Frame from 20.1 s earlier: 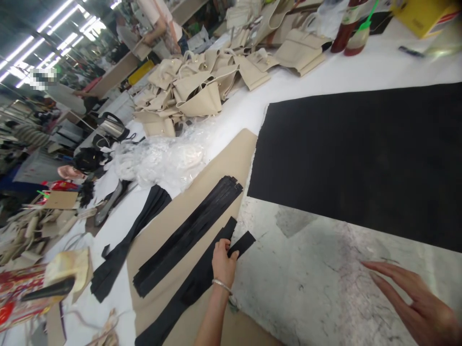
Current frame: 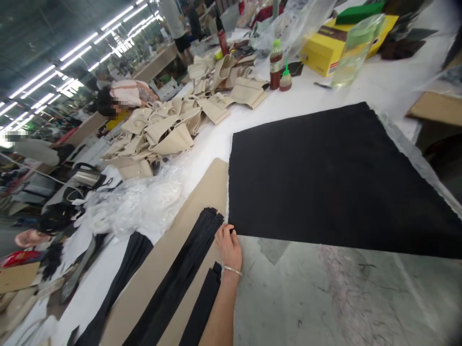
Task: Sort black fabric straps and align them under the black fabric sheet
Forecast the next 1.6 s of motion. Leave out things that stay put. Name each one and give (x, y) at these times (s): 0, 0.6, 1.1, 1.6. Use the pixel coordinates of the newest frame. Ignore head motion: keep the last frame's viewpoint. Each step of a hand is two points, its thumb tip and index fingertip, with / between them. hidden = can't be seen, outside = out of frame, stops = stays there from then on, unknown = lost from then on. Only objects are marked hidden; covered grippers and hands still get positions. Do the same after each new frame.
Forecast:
left hand: (233, 233)/(234, 229) (195, 289)/(192, 283) (202, 304)/(197, 300) (193, 319)/(189, 321)

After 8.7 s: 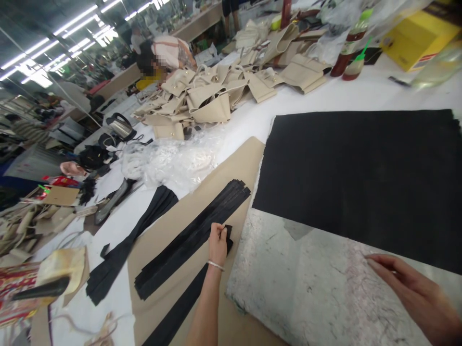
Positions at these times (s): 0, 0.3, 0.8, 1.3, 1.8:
black fabric strap: (188, 299) (172, 315) (161, 328) (157, 327) (171, 301)
left hand: (225, 229)/(224, 230) (212, 231)/(208, 225) (217, 241)/(214, 231) (214, 244)/(219, 236) (216, 244)/(220, 240)

